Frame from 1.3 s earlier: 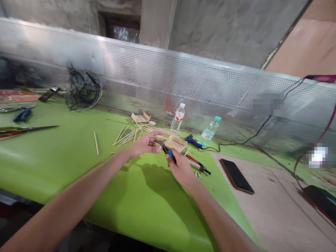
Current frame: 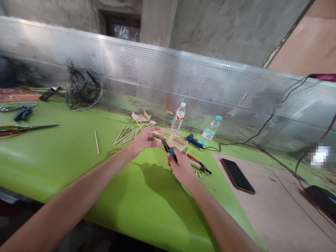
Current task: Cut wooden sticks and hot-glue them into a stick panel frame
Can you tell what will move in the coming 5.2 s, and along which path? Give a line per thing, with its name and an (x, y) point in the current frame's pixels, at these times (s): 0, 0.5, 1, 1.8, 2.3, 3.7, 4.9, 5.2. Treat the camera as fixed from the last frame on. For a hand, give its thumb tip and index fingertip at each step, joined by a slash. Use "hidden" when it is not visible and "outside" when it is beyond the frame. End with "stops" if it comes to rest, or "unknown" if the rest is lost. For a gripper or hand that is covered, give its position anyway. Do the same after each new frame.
short wooden stick: (159, 141) (159, 142) (158, 142) (160, 144) (160, 143) (155, 133) (149, 137) (155, 140)
left hand: (161, 145)/(161, 129) (160, 143)/(160, 129) (161, 144)/(161, 130) (162, 148)/(163, 133) (161, 146)/(161, 129) (155, 135)/(154, 121) (153, 130)/(153, 134) (156, 134)/(157, 135)

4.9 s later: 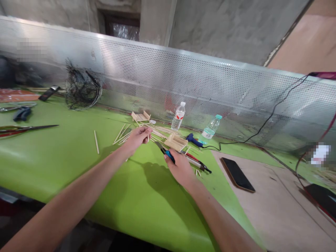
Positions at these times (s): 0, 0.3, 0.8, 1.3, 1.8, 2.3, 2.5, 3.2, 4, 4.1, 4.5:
blue and black utility knife: (169, 155) (170, 153) (171, 153) (171, 152) (170, 155) (169, 163) (169, 163) (166, 171) (166, 171) (166, 167) (167, 164)
short wooden stick: (149, 137) (155, 139) (157, 142) (159, 143) (158, 144) (156, 142) (154, 142) (153, 147) (147, 165) (150, 173) (150, 179)
left hand: (153, 129)/(153, 133) (156, 134)/(157, 134) (157, 138)/(157, 136) (158, 142)/(156, 140) (158, 142)/(156, 140) (158, 146)/(158, 142) (158, 147)/(158, 143) (154, 152)/(158, 147) (142, 166)/(146, 162) (145, 173)/(147, 171) (146, 182)/(148, 179)
right hand: (166, 156)/(168, 160) (168, 154)/(170, 159) (168, 153)/(171, 158) (169, 155)/(168, 151) (170, 159)/(169, 146) (167, 160)/(163, 151) (166, 161)/(162, 153) (163, 168)/(157, 156) (164, 167)/(157, 156) (164, 166)/(158, 154) (166, 164)/(161, 153)

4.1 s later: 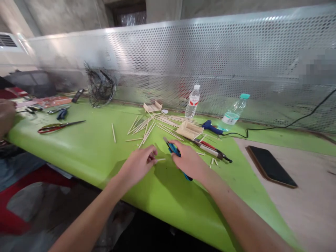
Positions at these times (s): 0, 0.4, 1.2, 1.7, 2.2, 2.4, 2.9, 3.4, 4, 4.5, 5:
blue and black utility knife: (176, 155) (177, 152) (170, 182) (170, 182) (176, 169) (175, 170) (173, 167) (172, 165) (174, 164) (180, 154) (183, 153)
short wooden stick: (160, 160) (159, 166) (159, 165) (159, 164) (169, 158) (168, 158) (166, 161) (165, 160) (167, 155) (168, 146) (166, 147)
left hand: (155, 161)/(156, 158) (156, 168)/(158, 166) (154, 168)/(158, 165) (154, 167)/(158, 166) (160, 161)/(167, 164) (160, 160)/(165, 164) (157, 165)/(161, 167) (157, 164)/(161, 166) (161, 160)/(162, 162) (167, 151)/(165, 148) (165, 153)/(170, 145)
right hand: (173, 154)/(168, 142) (175, 152)/(171, 141) (173, 190)/(164, 172) (175, 191)/(165, 172) (183, 175)/(173, 163) (183, 177)/(172, 161) (189, 190)/(172, 165) (184, 178)/(171, 160) (186, 170)/(170, 157) (192, 158)/(173, 148) (192, 158)/(174, 149)

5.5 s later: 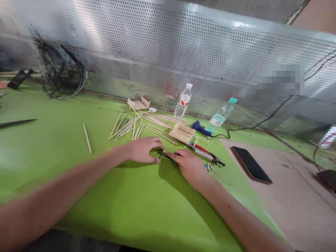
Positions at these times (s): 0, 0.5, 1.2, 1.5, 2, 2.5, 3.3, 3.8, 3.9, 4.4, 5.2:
blue and black utility knife: (176, 157) (171, 157) (171, 155) (171, 157) (169, 159) (205, 165) stops
left hand: (160, 163)/(164, 151) (159, 163)/(165, 149) (157, 157)/(159, 153) (158, 156)/(160, 155) (154, 120)/(171, 127) (168, 129)/(181, 136) (184, 151)/(177, 170) (176, 142)/(180, 158) (179, 145)/(180, 161) (176, 139)/(184, 147) (199, 239)/(203, 211)
right hand: (180, 161)/(165, 154) (177, 161)/(162, 153) (176, 160)/(163, 156) (172, 160)/(160, 155) (170, 160)/(160, 153) (172, 159)/(166, 159) (183, 250)/(162, 225) (174, 205)/(168, 197) (179, 223)/(168, 206) (191, 144)/(187, 144) (194, 142)/(179, 166)

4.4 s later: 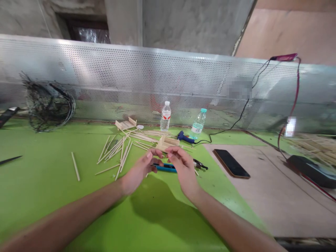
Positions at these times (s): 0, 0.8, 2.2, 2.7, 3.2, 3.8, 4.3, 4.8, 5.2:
blue and black utility knife: (167, 168) (167, 168) (167, 168) (167, 168) (161, 167) (157, 167) (159, 167) (159, 169) (159, 170)
left hand: (153, 151)/(164, 157) (167, 230)/(181, 211) (150, 155)/(153, 153) (147, 160)/(151, 156) (146, 163)/(150, 164) (144, 162)/(147, 165) (146, 164)/(147, 166) stops
right hand: (167, 154)/(165, 154) (170, 151)/(161, 175) (192, 148)/(190, 141) (200, 147)/(196, 144) (156, 166)/(152, 160) (160, 163)/(156, 162) (159, 169)/(154, 162) unknown

